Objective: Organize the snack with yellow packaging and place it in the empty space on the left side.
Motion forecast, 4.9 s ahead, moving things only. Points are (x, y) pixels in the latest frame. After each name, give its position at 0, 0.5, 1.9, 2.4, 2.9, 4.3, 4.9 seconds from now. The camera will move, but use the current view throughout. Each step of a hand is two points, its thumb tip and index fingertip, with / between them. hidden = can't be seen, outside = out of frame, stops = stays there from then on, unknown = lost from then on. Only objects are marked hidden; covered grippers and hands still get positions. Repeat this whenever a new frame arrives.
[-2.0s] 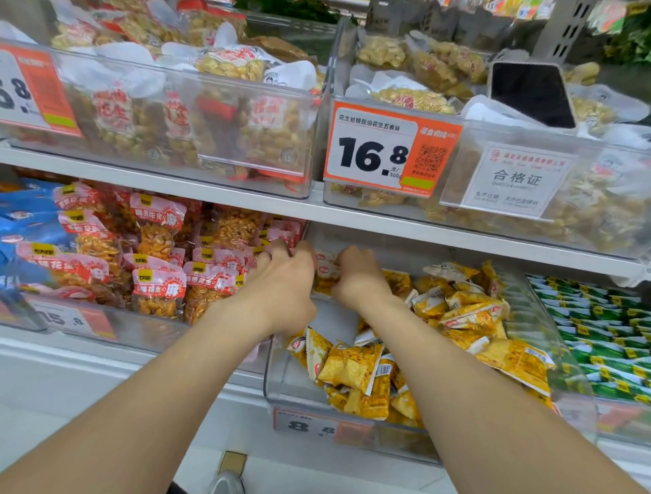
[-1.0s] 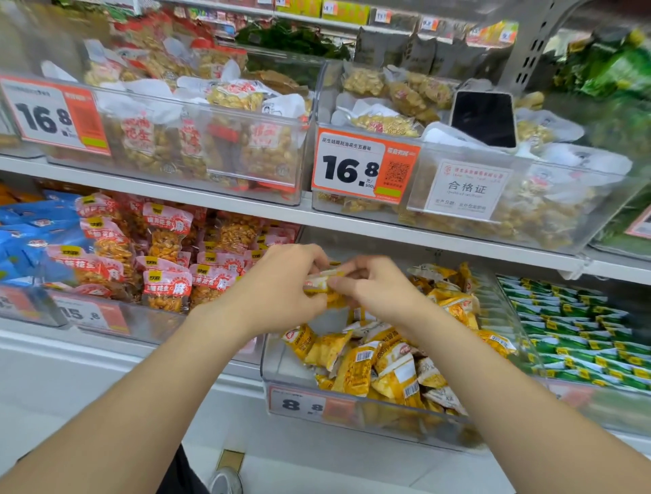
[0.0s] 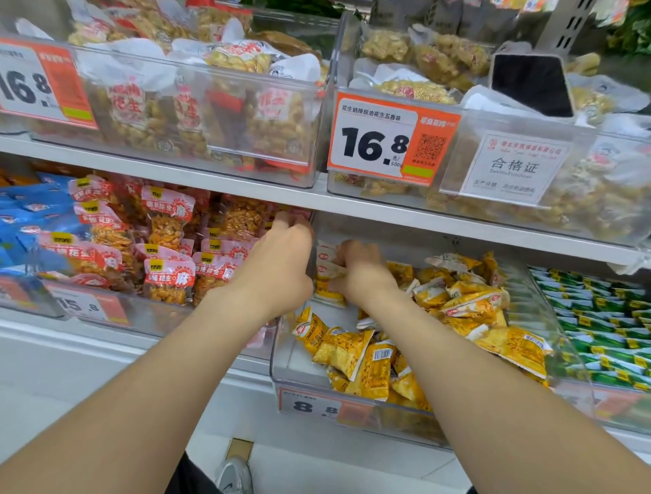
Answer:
yellow snack packet: (308, 328) (306, 334) (329, 265) (332, 255) hidden hidden hidden
yellow snack packet: (344, 350) (344, 350) (344, 350) (344, 350) (344, 350) (396, 299) (400, 276)
left hand: (297, 276)/(305, 250) (302, 276)/(317, 256) (293, 274)/(316, 255) (295, 276)/(316, 255) (295, 277)/(320, 259) (357, 276)/(374, 277) (374, 283)/(365, 266)
right hand: (332, 284)/(342, 259) (312, 343)/(306, 312) (338, 288)/(339, 262) (323, 326)/(332, 275) (322, 299)/(334, 251) (429, 253)/(421, 268) (408, 275)/(412, 254)

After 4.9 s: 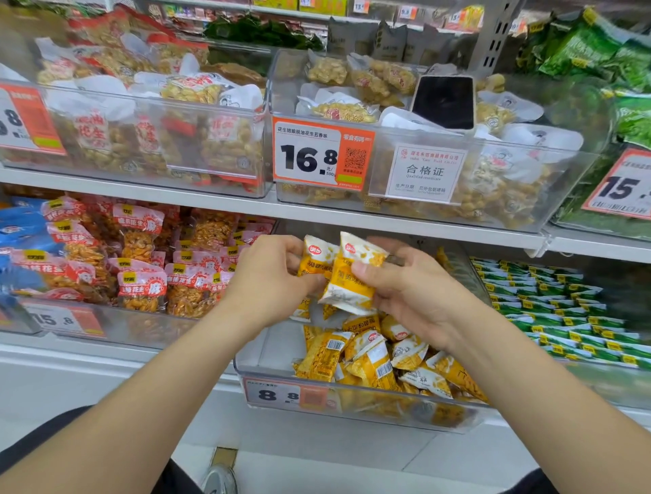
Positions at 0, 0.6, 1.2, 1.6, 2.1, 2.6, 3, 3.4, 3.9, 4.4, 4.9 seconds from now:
yellow snack packet: (316, 263) (329, 258) hidden hidden hidden hidden hidden hidden hidden hidden hidden
yellow snack packet: (352, 275) (330, 286) (291, 312) (291, 322) (290, 296) hidden hidden hidden hidden hidden hidden
yellow snack packet: hidden hidden hidden hidden hidden (335, 276) (321, 289) (288, 307) (277, 330) (280, 315) (285, 317)
yellow snack packet: (323, 355) (323, 355) (323, 355) (323, 355) (323, 355) (323, 355) (323, 355) (323, 355) (323, 355) (323, 355) (284, 349)
left hand: (326, 279)/(318, 264) (306, 282)/(311, 249) (257, 275)/(288, 267) (271, 283)/(285, 284) (280, 337)/(286, 339) (301, 309)/(295, 314) (318, 302)/(319, 289) (265, 275)/(287, 255) (252, 304)/(268, 262) (252, 301)/(270, 259) (255, 297)/(273, 262)
right hand: (353, 269)/(360, 252) (324, 283)/(333, 259) (283, 313)/(298, 286) (295, 308)/(327, 263) (328, 327)/(330, 329) (357, 257)/(360, 263) (319, 276)/(318, 271) (290, 298)/(293, 287) (286, 327)/(287, 312) (283, 324)/(287, 298) (284, 355)/(311, 319)

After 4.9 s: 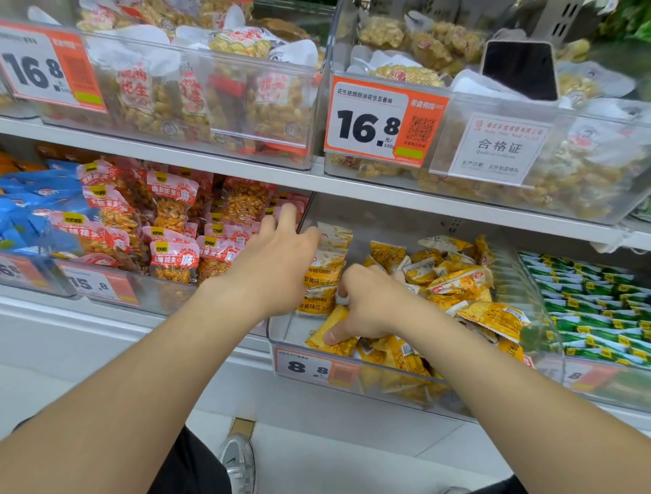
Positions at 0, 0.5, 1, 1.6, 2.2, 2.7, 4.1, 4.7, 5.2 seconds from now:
yellow snack packet: (332, 332) (375, 283) (357, 265) (352, 279) (302, 307) (307, 306) (311, 322) stops
yellow snack packet: hidden hidden hidden hidden hidden hidden (325, 343) (373, 260) (343, 280)
left hand: (290, 276)/(309, 240) (348, 293)/(368, 249) (332, 254)/(344, 250) (323, 263)/(333, 262) (297, 270)/(314, 253) (288, 268)/(310, 252) (328, 259)/(339, 264) (388, 293)/(374, 252) (338, 272)/(337, 253)
right hand: (318, 337)/(345, 302) (372, 261)/(365, 256) (361, 252)/(357, 255) (334, 290)/(338, 279) (310, 316)/(308, 280) (306, 320)/(309, 274) (339, 350)/(318, 333) (366, 260)/(390, 219) (351, 290)/(359, 269)

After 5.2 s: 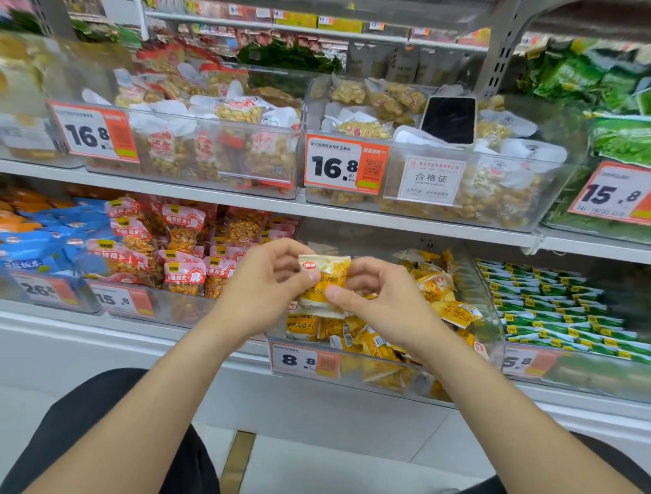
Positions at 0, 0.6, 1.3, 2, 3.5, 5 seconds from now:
yellow snack packet: (322, 283) (299, 323) hidden hidden hidden hidden
yellow snack packet: hidden hidden (368, 333) (354, 287) (299, 330) (300, 325)
left hand: (318, 276)/(317, 262) (280, 280)/(295, 274) (331, 321)/(333, 320) (349, 263)/(350, 276) (280, 297)/(299, 277) (340, 285)/(338, 273)
right hand: (328, 290)/(336, 275) (293, 332)/(300, 309) (369, 341)/(367, 314) (366, 299)/(364, 291) (303, 342)/(307, 326) (340, 301)/(338, 282)

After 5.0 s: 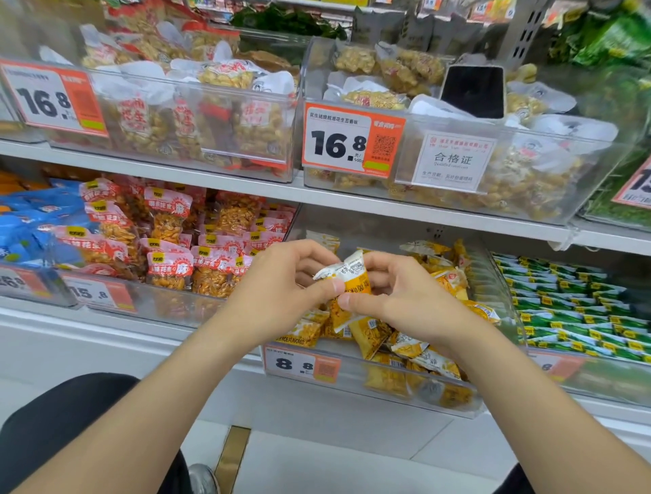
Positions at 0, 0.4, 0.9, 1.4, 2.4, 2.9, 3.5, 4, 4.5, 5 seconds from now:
yellow snack packet: (346, 290) (334, 311) (327, 267) (332, 311) (285, 333) (295, 336) stops
yellow snack packet: hidden hidden hidden hidden hidden hidden (354, 275) (338, 274) (346, 272) (349, 250)
left hand: (341, 283)/(340, 269) (286, 290)/(306, 269) (326, 284)/(314, 259) (307, 301)/(308, 282) (284, 281)/(274, 256) (270, 287)/(271, 272) (327, 282)/(343, 278) (340, 269)/(326, 256) (338, 269)/(328, 258) (337, 293)/(327, 288)
right hand: (341, 302)/(340, 279) (321, 321)/(334, 295) (325, 274)/(331, 254) (335, 297)/(337, 290) (286, 341)/(320, 338) (293, 315)/(308, 318) (363, 275)/(354, 261) (350, 259)/(333, 264) (340, 289)/(344, 282) (360, 256)/(360, 240)

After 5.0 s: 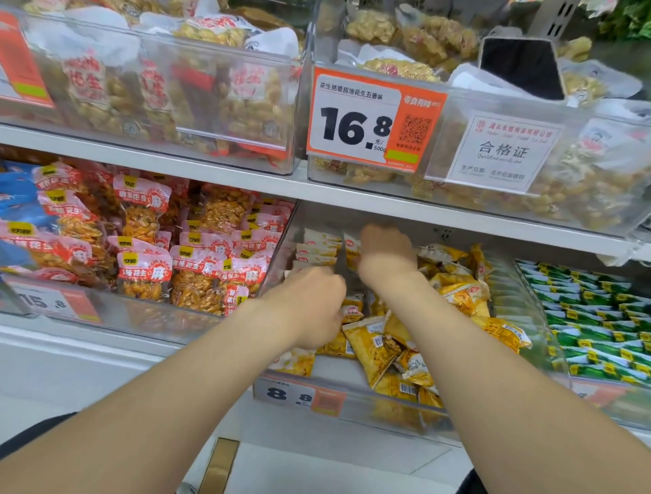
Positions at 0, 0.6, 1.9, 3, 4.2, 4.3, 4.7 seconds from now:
yellow snack packet: hidden hidden (389, 284) (365, 280) (346, 261) stops
left hand: (342, 305)/(329, 297) (323, 306)/(321, 305) (364, 276)/(370, 248) (366, 291)/(357, 267) (339, 320)/(334, 293) (334, 329)/(328, 290) (336, 333)/(321, 304)
right hand: (366, 260)/(366, 242) (347, 257)/(354, 248) (407, 294)/(378, 268) (367, 280)/(379, 246) (356, 260)/(352, 254) (350, 260)/(355, 245) (347, 314)/(351, 302)

